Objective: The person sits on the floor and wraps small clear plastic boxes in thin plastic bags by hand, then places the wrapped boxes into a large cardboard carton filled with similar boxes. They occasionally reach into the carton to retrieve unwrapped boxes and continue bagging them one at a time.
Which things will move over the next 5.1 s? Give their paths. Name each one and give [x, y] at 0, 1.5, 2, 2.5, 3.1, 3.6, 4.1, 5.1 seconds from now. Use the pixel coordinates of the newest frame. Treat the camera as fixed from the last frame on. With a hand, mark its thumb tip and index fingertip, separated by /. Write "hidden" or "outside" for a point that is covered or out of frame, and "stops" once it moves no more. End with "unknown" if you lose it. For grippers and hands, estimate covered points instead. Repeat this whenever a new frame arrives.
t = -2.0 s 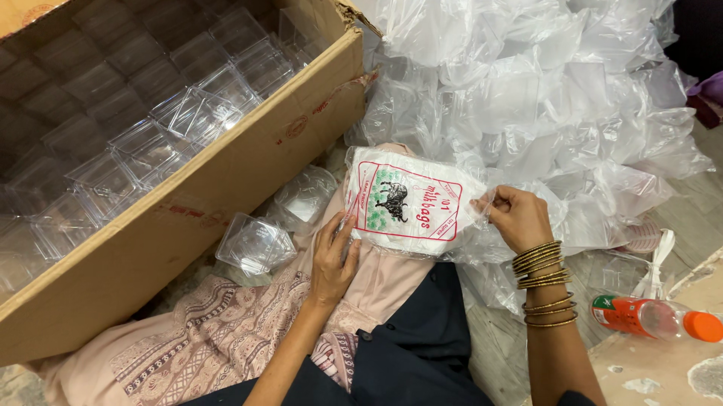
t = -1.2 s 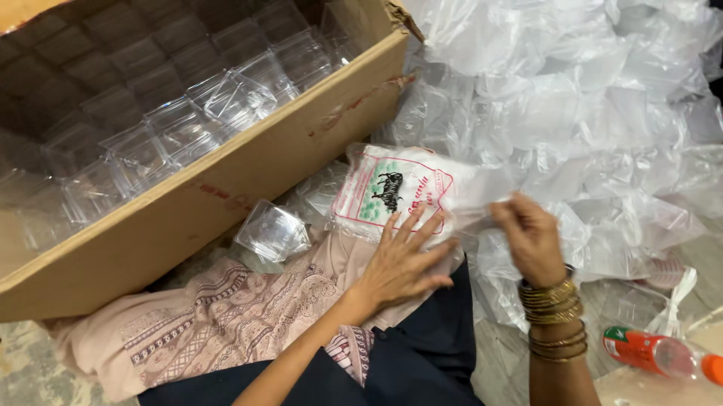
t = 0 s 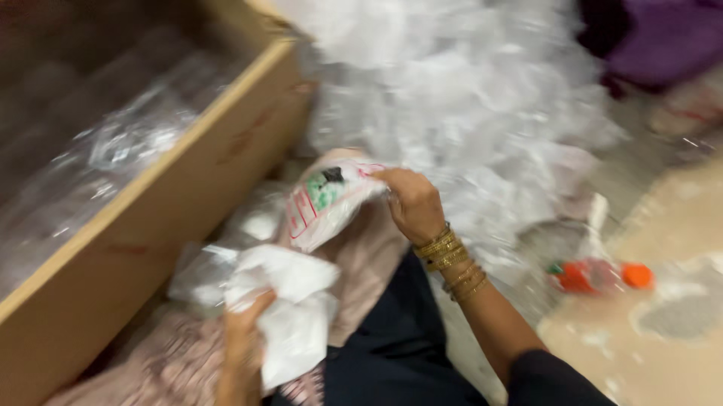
bunch of thin white plastic bags: [288, 307] [121, 331] [209, 328] [202, 309] [249, 336] [235, 315] [225, 300] [231, 291]
left hand: [278, 290]/[271, 269] [125, 348]/[124, 330] [221, 340]/[191, 303] [198, 317]/[179, 288] [116, 356]/[61, 326] [174, 351]/[184, 315] [187, 350]/[191, 319] [189, 324]/[198, 309]
right hand: [392, 191]/[380, 177] [185, 358]/[155, 326] [235, 328]/[214, 288] [266, 362]/[208, 370] [278, 305]/[259, 306] [281, 266]/[264, 260] [268, 267]/[254, 256] [270, 247]/[264, 248]

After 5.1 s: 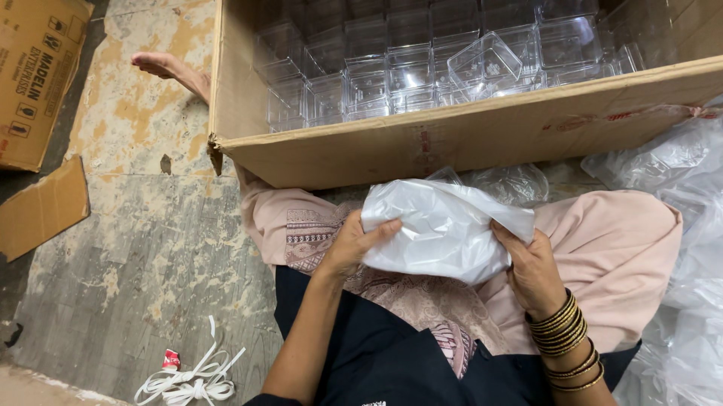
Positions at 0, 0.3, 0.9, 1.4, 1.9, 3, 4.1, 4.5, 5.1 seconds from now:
bunch of thin white plastic bags: [438, 230] [445, 227] [416, 268] [341, 287] [331, 283] [309, 272] [398, 269] [424, 230] [412, 221]
left hand: [399, 227]/[406, 220] [393, 216]/[399, 207] [411, 269]/[415, 257] [334, 264]/[334, 257] [296, 262]/[303, 249] [295, 259]/[290, 243] [431, 243]/[443, 235] [425, 216]/[431, 204] [404, 191]/[412, 222]
right hand: [497, 227]/[488, 221] [494, 241]/[486, 228] [423, 262]/[413, 249] [368, 299]/[373, 279] [375, 290]/[382, 287] [366, 300]/[368, 300] [419, 240]/[411, 218] [426, 211]/[428, 196] [411, 218]/[411, 215]

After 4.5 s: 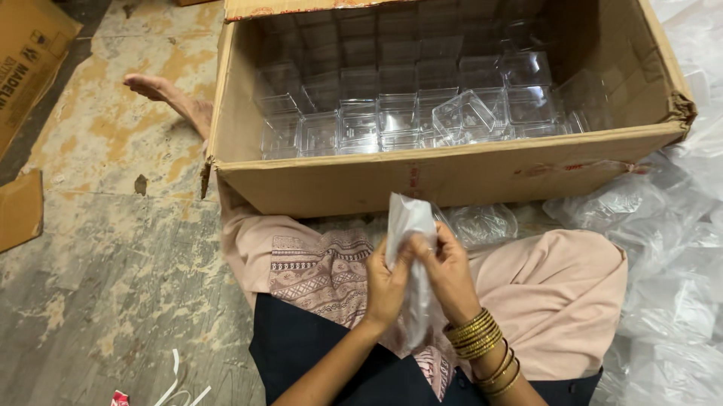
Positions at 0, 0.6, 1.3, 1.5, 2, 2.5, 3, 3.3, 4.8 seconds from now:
bunch of thin white plastic bags: [411, 259] [400, 250] [406, 290] [426, 283] [425, 274] [425, 283] [420, 275] [419, 282] [423, 290]
left hand: [414, 246]/[419, 235] [393, 222]/[398, 253] [402, 232]/[403, 264] [416, 242]/[416, 277] [412, 234]/[424, 229] [416, 244]/[423, 233] [410, 232]/[418, 238] [418, 237]/[411, 234] [422, 243]/[420, 242]
right hand: [414, 241]/[415, 228] [403, 246]/[402, 244] [416, 250]/[412, 254] [428, 237]/[426, 250] [457, 233]/[450, 223] [449, 243]/[455, 220] [438, 249]/[432, 258] [429, 251]/[433, 246] [438, 244]/[438, 239]

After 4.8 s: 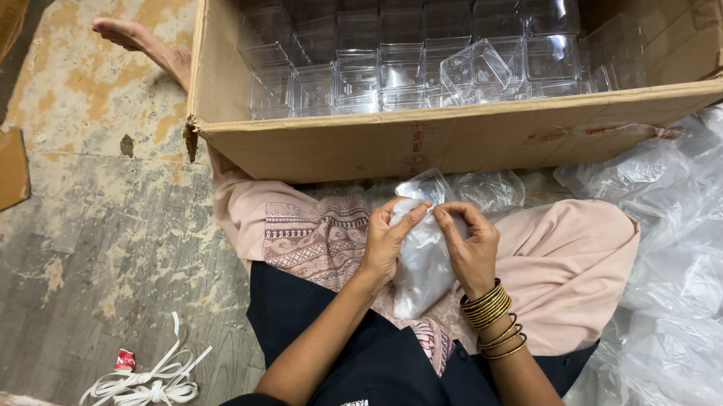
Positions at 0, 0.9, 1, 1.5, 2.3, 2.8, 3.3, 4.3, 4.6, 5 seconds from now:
left hand: [422, 211]/[420, 210] [421, 208]/[416, 218] [421, 206]/[416, 217] [423, 213]/[427, 214] [423, 212]/[426, 214] [430, 218]/[424, 219] [424, 218]/[424, 219] [406, 212]/[397, 221] [408, 214]/[405, 217] [416, 217]/[412, 216]
right hand: [440, 212]/[440, 207] [443, 213]/[439, 214] [444, 213]/[441, 213] [447, 215]/[444, 216] [462, 212]/[451, 209] [462, 215]/[457, 206] [439, 227]/[443, 220] [419, 230]/[424, 225] [435, 219]/[430, 214] [428, 224]/[430, 221]

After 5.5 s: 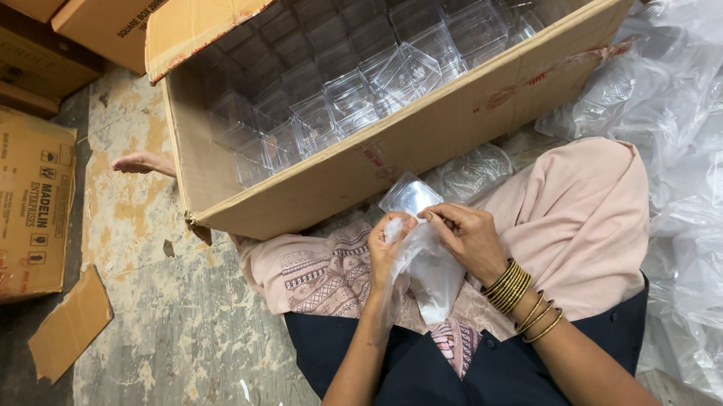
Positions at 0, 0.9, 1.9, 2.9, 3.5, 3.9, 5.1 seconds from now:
bunch of thin white plastic bags: [429, 274] [429, 274] [423, 280] [393, 248] [414, 246] [411, 249] [411, 253]
small clear plastic box: [411, 198] [411, 198] [411, 198] [415, 196] [423, 209] [422, 211] [564, 123]
single thin translucent plastic bag: hidden [402, 235] [426, 251] [440, 212] [427, 213] [419, 220] [576, 119]
left hand: [411, 222]/[410, 228] [403, 220]/[400, 227] [419, 226]/[411, 233] [423, 211]/[400, 178] [408, 198]/[402, 186] [405, 207]/[409, 194] [403, 199]/[413, 210]
right hand: [432, 218]/[426, 213] [425, 234]/[415, 210] [434, 209]/[435, 212] [461, 202]/[454, 187] [454, 208]/[436, 191] [445, 212]/[435, 185] [704, 44]/[671, 66]

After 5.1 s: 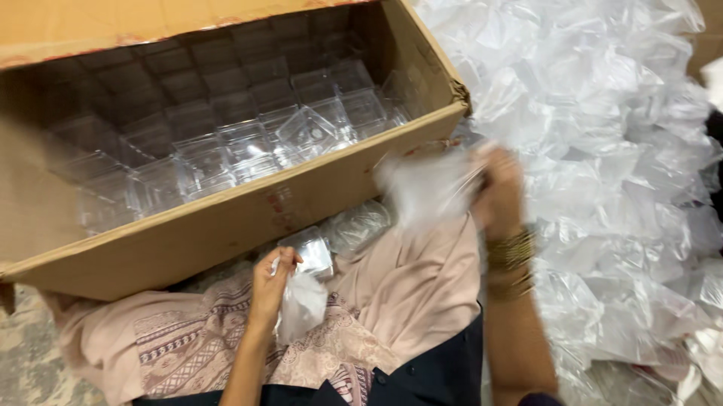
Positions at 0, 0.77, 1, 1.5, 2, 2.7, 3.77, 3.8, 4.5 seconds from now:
bunch of thin white plastic bags: [299, 304] [299, 287] [315, 288] [314, 298] stops
left hand: [293, 249]/[303, 261] [270, 248]/[289, 238] [295, 255]/[304, 246] [305, 256]/[306, 256] stops
right hand: [496, 152]/[481, 162] [304, 270]/[308, 241] [324, 242]/[315, 240] [327, 249]/[322, 249] [326, 249]/[325, 254] [323, 253]/[324, 256] stops

